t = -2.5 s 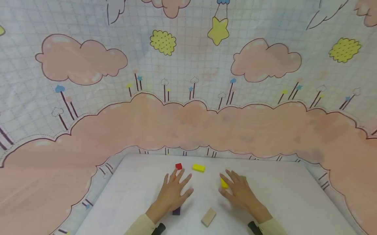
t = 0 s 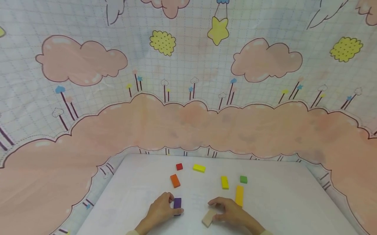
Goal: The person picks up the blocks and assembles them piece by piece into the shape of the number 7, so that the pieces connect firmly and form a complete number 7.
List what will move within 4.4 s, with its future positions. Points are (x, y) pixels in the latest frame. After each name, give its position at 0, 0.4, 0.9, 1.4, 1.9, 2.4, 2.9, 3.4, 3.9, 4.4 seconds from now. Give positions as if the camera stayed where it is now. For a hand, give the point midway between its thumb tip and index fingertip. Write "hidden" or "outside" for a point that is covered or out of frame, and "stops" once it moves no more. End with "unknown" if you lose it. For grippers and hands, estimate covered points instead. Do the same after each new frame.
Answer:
purple rectangular block: (177, 205) (177, 204) (177, 205) (177, 203) (181, 204) (188, 206) (192, 205) (198, 207) (200, 207) (202, 208)
natural wood rectangular block: (209, 217) (209, 218) (209, 218) (209, 217) (213, 212) (216, 205) (217, 199) (215, 196) (213, 196) (212, 198)
left hand: (175, 205) (174, 206) (174, 206) (174, 205) (177, 206) (185, 208) (190, 208) (194, 209) (196, 210) (198, 210)
right hand: (206, 212) (205, 214) (205, 216) (206, 214) (210, 209) (214, 203) (214, 198) (213, 195) (211, 195) (209, 196)

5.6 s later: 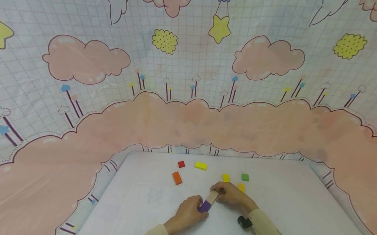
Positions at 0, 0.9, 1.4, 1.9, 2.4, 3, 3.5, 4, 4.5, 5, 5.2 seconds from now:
right hand: (209, 194) (212, 195) (211, 196) (210, 197) (209, 197) (211, 196) (214, 193) (216, 191) (221, 183) (225, 177) (226, 177)

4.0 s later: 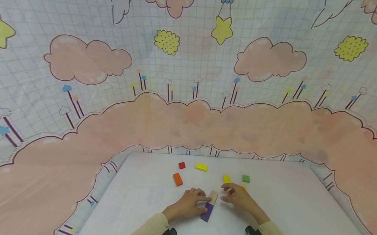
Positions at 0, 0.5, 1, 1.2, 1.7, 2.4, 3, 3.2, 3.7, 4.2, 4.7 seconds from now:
right hand: (217, 192) (222, 184) (227, 178) (227, 178) (225, 181) (225, 181) (224, 184) (225, 184) (225, 181) (223, 182) (220, 182)

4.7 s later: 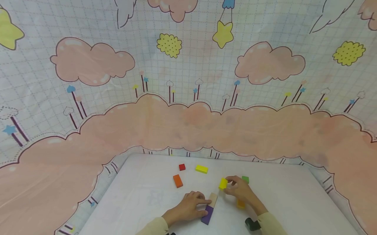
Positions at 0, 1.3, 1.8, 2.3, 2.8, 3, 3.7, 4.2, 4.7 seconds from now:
yellow rectangular block: (223, 184) (218, 186) stops
right hand: (220, 184) (215, 187) stops

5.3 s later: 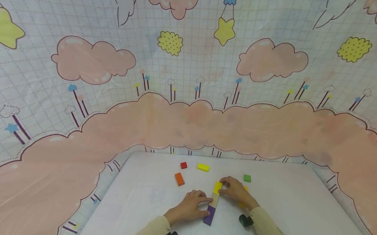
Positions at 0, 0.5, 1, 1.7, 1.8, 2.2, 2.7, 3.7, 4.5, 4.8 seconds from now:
long amber block: (243, 205) (243, 205) (243, 205) (243, 205) (243, 205) (243, 205) (243, 205) (243, 205) (243, 205) (242, 195)
right hand: (215, 187) (215, 187) (215, 186) (215, 187) (215, 187) (215, 185) (221, 179) (237, 187) (239, 197) (239, 198)

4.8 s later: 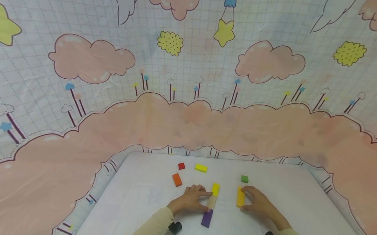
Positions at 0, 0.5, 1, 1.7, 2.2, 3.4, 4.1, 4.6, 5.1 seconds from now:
long amber block: (241, 196) (241, 197) (243, 192) (240, 181) (234, 179) (226, 173) (225, 176) stops
right hand: (236, 199) (236, 200) (237, 193) (233, 183) (228, 180) (220, 174) stops

